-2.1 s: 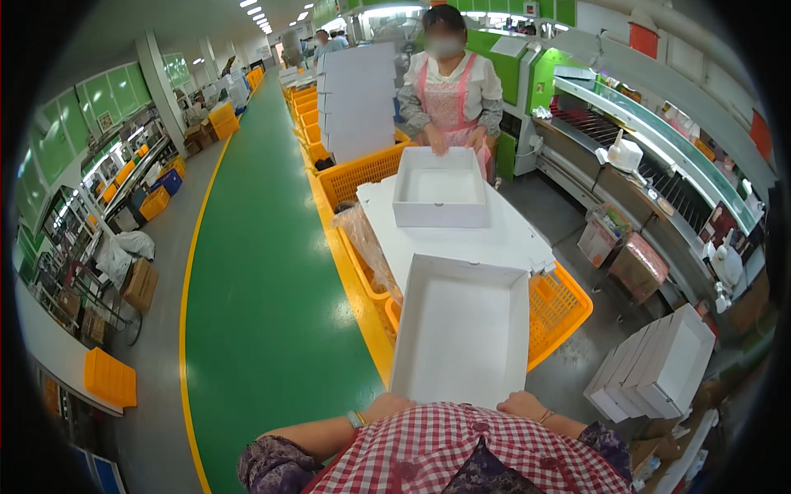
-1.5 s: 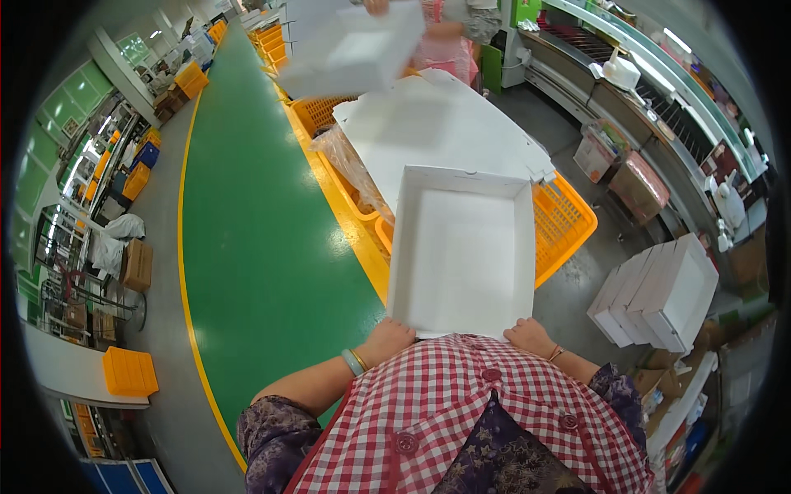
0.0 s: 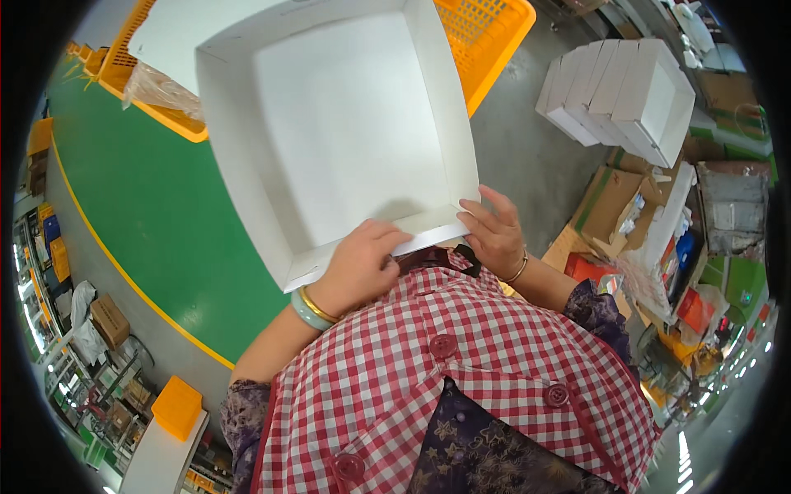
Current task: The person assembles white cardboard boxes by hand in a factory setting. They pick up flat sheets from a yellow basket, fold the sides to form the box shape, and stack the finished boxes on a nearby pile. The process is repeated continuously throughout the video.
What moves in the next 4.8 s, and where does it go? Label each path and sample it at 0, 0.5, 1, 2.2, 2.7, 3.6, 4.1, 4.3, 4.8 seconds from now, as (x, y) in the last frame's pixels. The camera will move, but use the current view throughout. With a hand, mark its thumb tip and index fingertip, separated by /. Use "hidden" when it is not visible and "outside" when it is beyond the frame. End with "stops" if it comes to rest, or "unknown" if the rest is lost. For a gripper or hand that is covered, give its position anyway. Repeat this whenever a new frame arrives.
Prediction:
white cardboard box: (344, 133) (361, 123) (353, 143) (355, 137) (336, 142) (560, 86) (616, 72) (660, 36) (610, 28)
left hand: (394, 260)/(408, 237) (419, 270)/(435, 242) (420, 295)/(432, 267) (392, 290)/(400, 258) (300, 285)/(301, 273) (345, 131)/(325, 84) (435, 89)/(437, 91) (520, 37)/(521, 36) (509, 39)/(510, 38)
right hand: (470, 230)/(466, 217) (457, 256)/(452, 238) (458, 272)/(457, 267) (454, 274)/(446, 255) (451, 264)/(449, 252) (509, 243)/(512, 239) (579, 220)/(586, 217) (643, 157)/(659, 140) (616, 153)/(618, 164)

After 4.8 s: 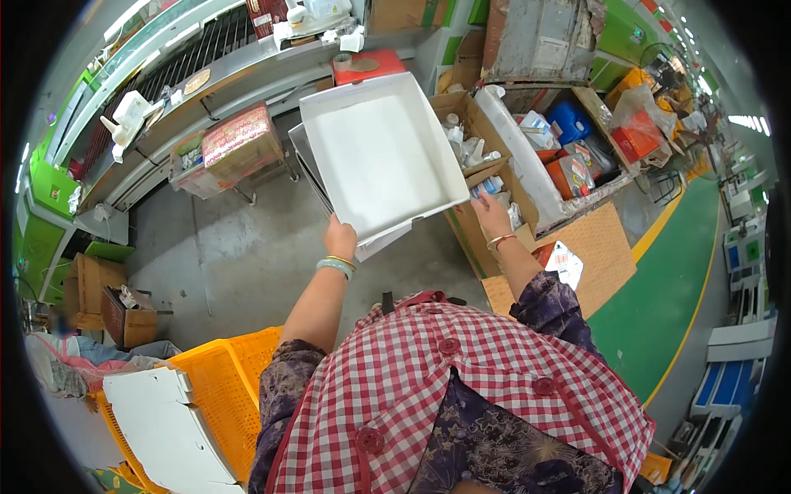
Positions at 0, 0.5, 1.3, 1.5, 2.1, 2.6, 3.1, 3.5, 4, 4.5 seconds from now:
white cardboard box: (382, 157) (354, 172) (356, 180) (353, 175) (353, 176) (356, 158) stops
white foldable cardboard box blank: (163, 432) (163, 432) (163, 432) (163, 432) (163, 432) (163, 432) (163, 432) (144, 482) hidden hidden
left hand: (343, 225)/(339, 214) (334, 245)/(327, 238) (336, 268)/(329, 266) (340, 266)/(333, 267) (240, 444)/(240, 439) outside outside outside outside unknown
right hand: (471, 201)/(478, 194) (440, 198)/(448, 199) (426, 192)/(430, 192) (428, 191)/(433, 187) (399, 177)/(393, 169) (158, 375)/(152, 356) (146, 382)/(142, 362) (134, 387)/(132, 371) (138, 482)/(130, 467) (201, 458)/(187, 446)

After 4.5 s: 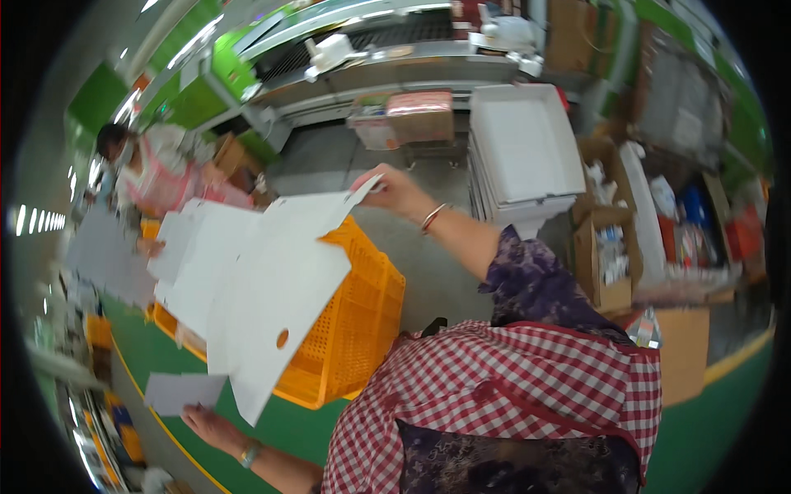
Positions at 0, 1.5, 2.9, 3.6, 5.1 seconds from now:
white foldable cardboard box blank: (274, 290) (332, 362) (333, 357) (324, 366) (299, 357)
left hand: (187, 408)/(189, 404) (314, 439)/(302, 438) (334, 462)/(328, 460) (322, 455)/(312, 444) (351, 416)/(346, 413)
right hand: (360, 198)/(356, 186) (365, 408)/(367, 397) (445, 399)/(434, 388) (391, 378)/(374, 370) (371, 372)/(366, 374)

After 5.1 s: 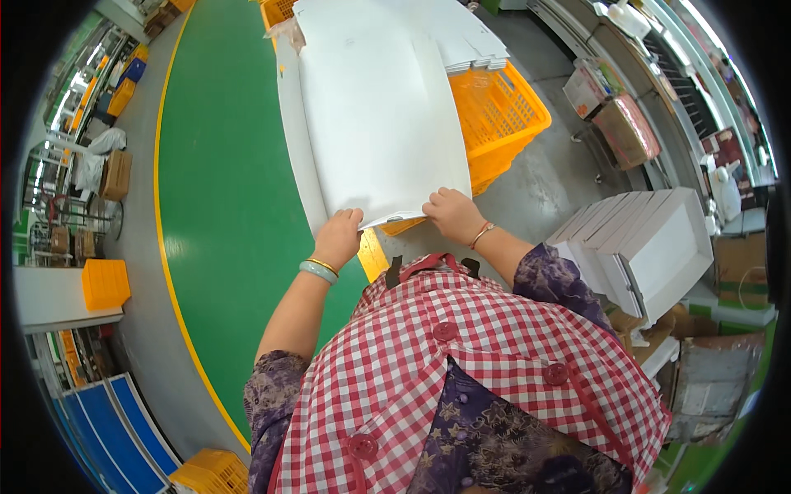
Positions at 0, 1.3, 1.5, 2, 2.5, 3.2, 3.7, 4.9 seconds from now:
white foldable cardboard box blank: (377, 130) (382, 119) (384, 114) (386, 127) (387, 121) (383, 122) (375, 115) (390, 142)
left hand: (356, 230)/(357, 222) (380, 250)/(378, 242) (376, 253)/(374, 245) (376, 246)/(368, 239) (366, 247)/(363, 241) (357, 256)/(354, 254) (359, 265)/(358, 259) (363, 244)/(356, 244)
right hand: (435, 217)/(432, 213) (476, 230)/(477, 218) (473, 237)/(472, 226) (469, 236)/(472, 224) (474, 232)/(474, 230) (477, 235)/(475, 231) (476, 232)/(476, 228) (459, 228)/(461, 218)

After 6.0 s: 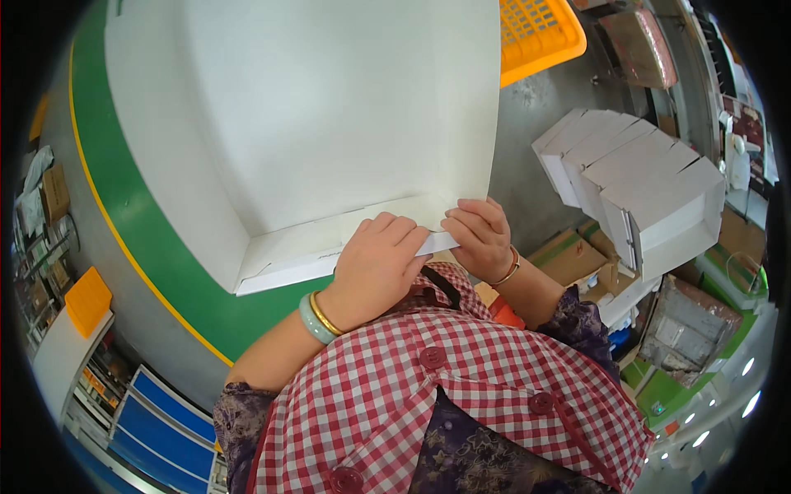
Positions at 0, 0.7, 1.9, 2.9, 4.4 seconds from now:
white foldable cardboard box blank: (321, 105) (322, 108) (328, 82) hidden outside
left hand: (417, 259)/(428, 235) (414, 264)/(427, 234) (295, 281)/(295, 278) (33, 247)/(38, 193) outside
right hand: (453, 231)/(450, 224) (446, 248)/(456, 242) (461, 226)/(456, 202) (698, 449)/(721, 411) outside

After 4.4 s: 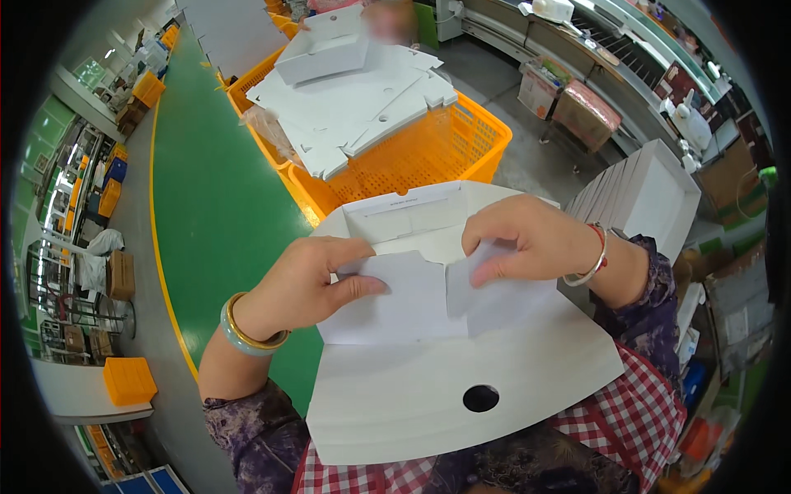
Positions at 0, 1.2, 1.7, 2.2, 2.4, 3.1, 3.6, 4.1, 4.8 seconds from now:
white foldable cardboard box blank: (439, 278) (430, 284) (429, 291) (427, 280) (428, 271) (424, 229) (388, 233) (354, 205) (367, 202)
left hand: (382, 297)/(375, 270) (404, 286)/(404, 272) (397, 294)/(393, 280) (392, 275)/(391, 259) (393, 267)/(388, 260) (344, 270)/(329, 244) (260, 189)/(251, 162) (259, 227)/(257, 220) (276, 273)/(252, 238)
right hand: (480, 286)/(472, 254) (459, 272)/(460, 249) (455, 270)/(457, 259) (454, 281)/(455, 247) (450, 285)/(448, 243) (515, 220)/(513, 178) (501, 126)/(493, 112) (506, 136)/(476, 120) (466, 165)/(470, 129)

